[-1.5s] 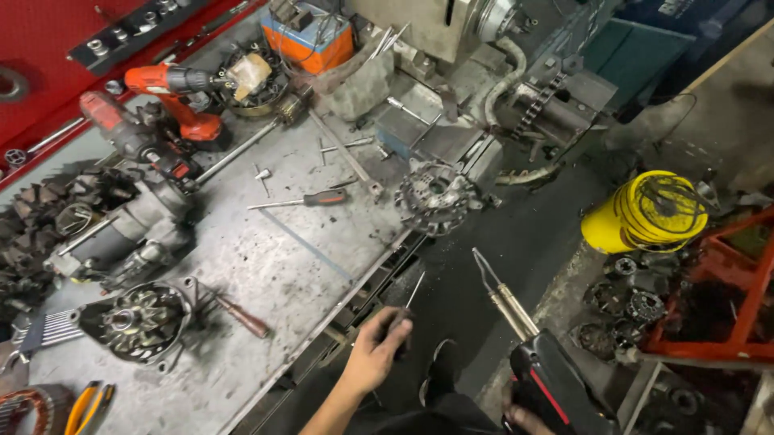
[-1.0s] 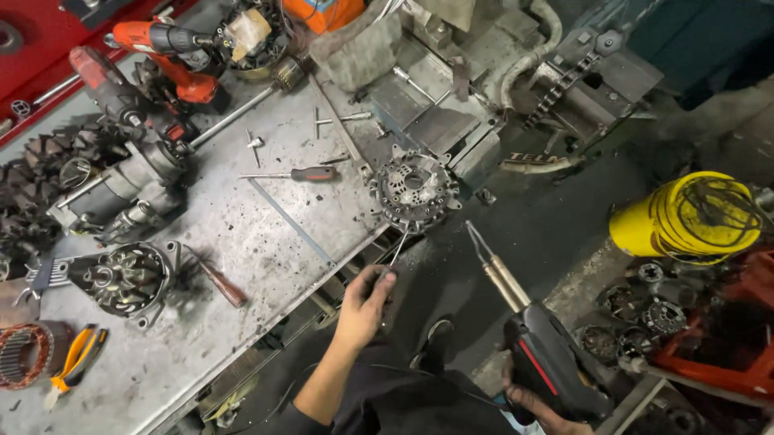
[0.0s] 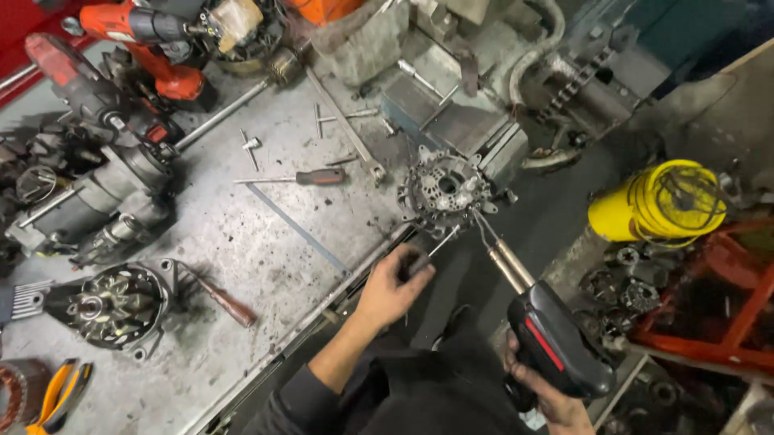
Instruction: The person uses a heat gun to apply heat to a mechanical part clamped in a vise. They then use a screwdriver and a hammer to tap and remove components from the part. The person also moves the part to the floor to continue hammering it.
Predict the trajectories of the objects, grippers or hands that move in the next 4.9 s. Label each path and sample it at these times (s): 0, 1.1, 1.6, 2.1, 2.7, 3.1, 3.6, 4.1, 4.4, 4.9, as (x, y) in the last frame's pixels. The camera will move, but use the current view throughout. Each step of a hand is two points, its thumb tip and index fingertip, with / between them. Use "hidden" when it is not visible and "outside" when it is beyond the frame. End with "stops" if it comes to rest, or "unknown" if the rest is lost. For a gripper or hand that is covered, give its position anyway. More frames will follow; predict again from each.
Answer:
black soldering gun with red stripe: (543, 317) (536, 304) (532, 295) (522, 271) (515, 254) (517, 260) (520, 265) (521, 263) (526, 261) (529, 266)
small dark-handled screwdriver: (426, 259) (423, 254) (423, 247) (405, 246) (389, 240) (394, 237) (389, 238) (388, 236) (392, 234) (396, 236)
left hand: (430, 270)/(421, 258) (425, 267)/(422, 239) (423, 270)/(419, 235) (410, 270)/(392, 234) (400, 262)/(381, 241) (405, 251)/(386, 236) (391, 247)/(384, 240) (395, 245)/(387, 236) (398, 246)/(389, 234) (397, 243)/(394, 241)
right hand: (510, 369)/(516, 326) (517, 358)/(514, 313) (511, 348)/(513, 298) (509, 328)/(504, 282) (510, 315)/(500, 272) (507, 325)/(500, 271) (511, 326)/(504, 281) (510, 324)/(505, 268) (520, 323)/(511, 285) (521, 328)/(511, 283)

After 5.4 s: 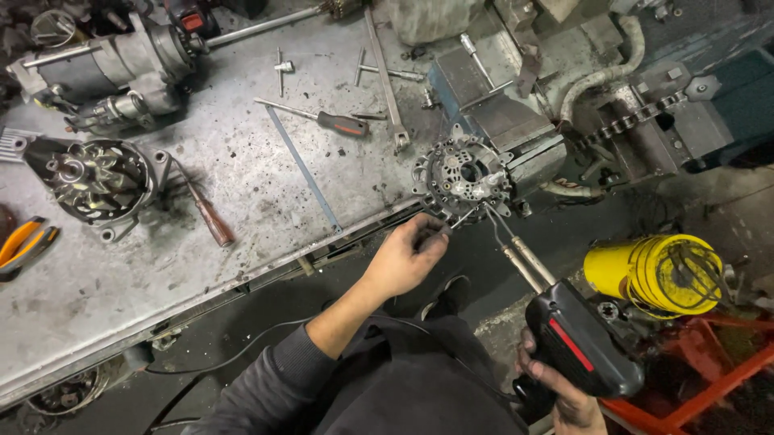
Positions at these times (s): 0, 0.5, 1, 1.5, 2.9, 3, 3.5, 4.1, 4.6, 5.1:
black soldering gun with red stripe: (566, 313) (561, 308) (563, 310) (564, 310) (560, 311) (560, 311) (559, 309) (562, 305) (564, 303) (558, 298)
small dark-handled screwdriver: (444, 232) (446, 232) (445, 231) (443, 233) (447, 230) (447, 229) (446, 226) (447, 222) (444, 221) (447, 214)
left hand: (444, 241)/(442, 232) (447, 244)/(442, 227) (446, 239)/(440, 225) (447, 237)/(444, 245) (454, 232)/(440, 251) (454, 233)/(443, 250) (451, 228)/(444, 242) (453, 230)/(431, 226) (448, 231)/(430, 223) (446, 216)/(440, 232)
right hand: (529, 365)/(540, 314) (527, 362)/(532, 318) (530, 363)/(531, 325) (531, 364)/(529, 330) (527, 365)/(536, 307) (527, 365)/(537, 308) (528, 362)/(536, 306) (530, 357)/(540, 303) (531, 352)/(539, 304) (529, 349)/(533, 299)

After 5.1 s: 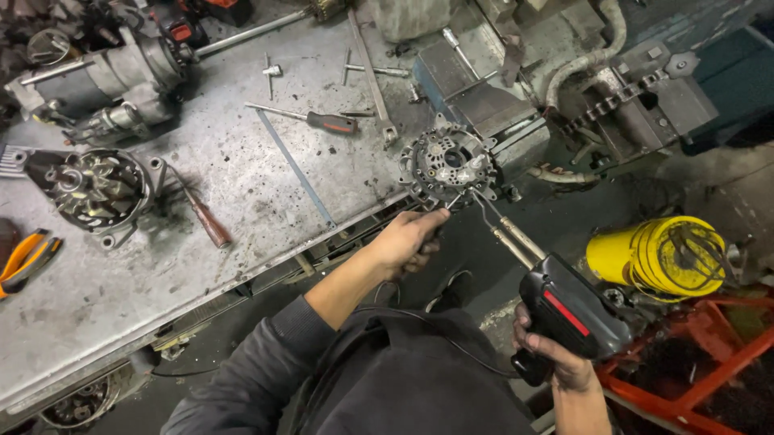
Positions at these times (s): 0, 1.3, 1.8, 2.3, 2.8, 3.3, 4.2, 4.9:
black soldering gun with red stripe: (558, 288) (555, 275) (548, 272) (550, 272) (551, 272) (551, 267) (558, 275) (556, 276)
small dark-handled screwdriver: (444, 210) (437, 201) (422, 202) (417, 195) (419, 195) (430, 206) (434, 216) (426, 223)
left hand: (443, 212)/(438, 228) (437, 199)/(426, 220) (418, 214)/(407, 197) (396, 203)/(411, 186) (401, 202)/(416, 185) (441, 232)/(433, 219) (421, 228)/(422, 221) (435, 248)/(414, 244)
right hand: (531, 339)/(533, 290) (532, 328)/(526, 301) (527, 328)/(520, 295) (529, 326)/(522, 286) (530, 325)/(523, 293) (533, 322)/(525, 285) (537, 332)/(530, 302) (538, 334)/(531, 304)

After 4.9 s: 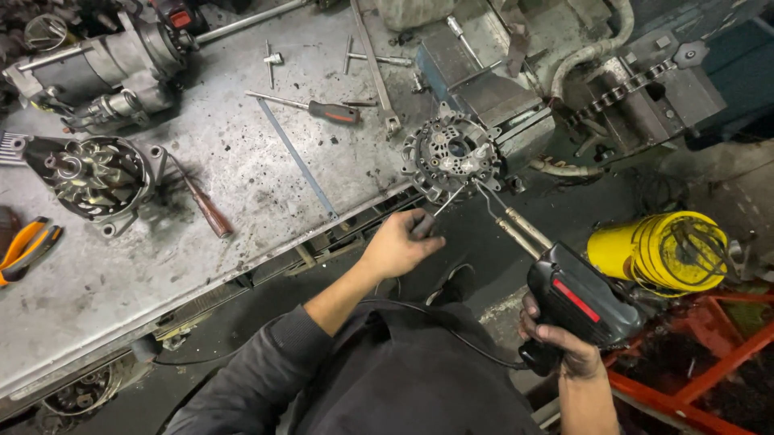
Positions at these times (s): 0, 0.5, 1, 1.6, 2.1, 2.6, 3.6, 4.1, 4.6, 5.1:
small dark-handled screwdriver: (432, 217) (433, 222) (436, 213) (440, 211) (438, 210) (438, 205) (439, 202) (436, 205) stops
left hand: (441, 243)/(419, 239) (439, 232)/(426, 215) (439, 225)/(431, 203) (442, 224)/(440, 201) (441, 223)/(435, 199) (444, 214)/(439, 202) (433, 219)/(436, 194) (440, 214)/(441, 199) (443, 222)/(443, 192) (434, 227)/(427, 201)
right hand: (544, 333)/(538, 302) (548, 334)/(541, 284) (544, 332)/(539, 279) (549, 338)/(543, 287) (551, 343)/(542, 294) (548, 342)/(539, 292) (548, 342)/(535, 302) (545, 344)/(541, 292) stops

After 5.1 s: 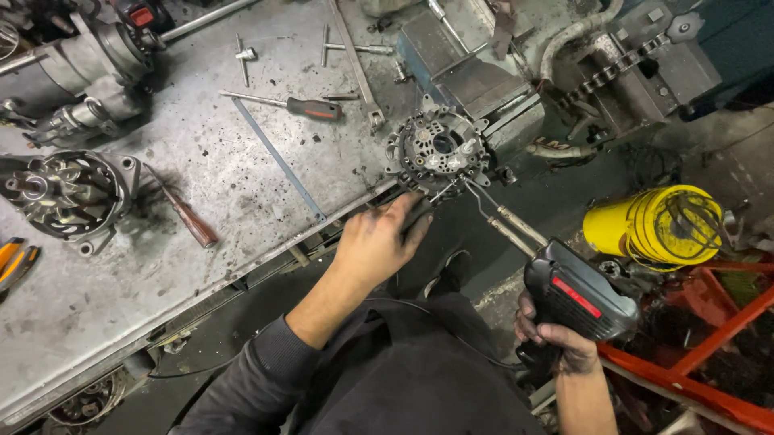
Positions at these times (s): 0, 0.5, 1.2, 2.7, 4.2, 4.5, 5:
black soldering gun with red stripe: (562, 272) (563, 270) (566, 269) (561, 262) (575, 271) (567, 259) (562, 252)
small dark-handled screwdriver: (427, 203) (426, 209) (433, 205) (423, 205) (361, 174) (374, 210) (419, 221)
left hand: (425, 220)/(416, 193) (428, 222)/(416, 199) (431, 221)/(428, 197) (421, 224)/(419, 193) (370, 186)/(357, 176) (385, 222)/(367, 213) (424, 236)/(408, 215)
right hand: (547, 330)/(535, 278) (547, 326)/(537, 274) (549, 328)/(536, 275) (547, 320)/(534, 271) (559, 340)/(542, 281) (546, 321)/(537, 274) (550, 315)/(536, 276)

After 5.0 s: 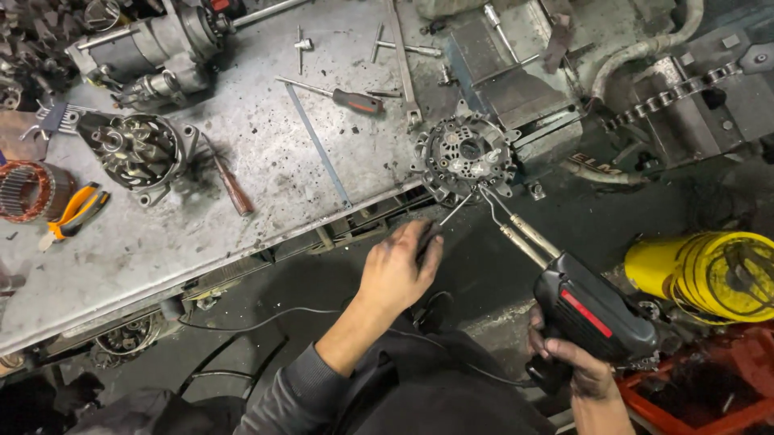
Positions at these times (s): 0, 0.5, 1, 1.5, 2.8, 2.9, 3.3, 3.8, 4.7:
black soldering gun with red stripe: (573, 286) (560, 300) (540, 301) (536, 309) (544, 315) (543, 313) (544, 314) (544, 308) (548, 305)
small dark-handled screwdriver: (435, 228) (443, 218) (446, 204) (448, 204) (450, 202) stops
left hand: (437, 242)/(427, 222) (444, 232)/(435, 212) (447, 217)/(439, 195) (447, 222)/(442, 191) (449, 218)/(447, 192) (449, 219)/(447, 193) (450, 218)/(449, 192) stops
right hand: (550, 346)/(545, 307) (527, 350)/(541, 301) (506, 346)/(527, 309) (501, 351)/(519, 317) (503, 356)/(528, 319) (503, 355)/(532, 318) (504, 358)/(531, 316) (502, 351)/(531, 311) (504, 347)/(526, 310)

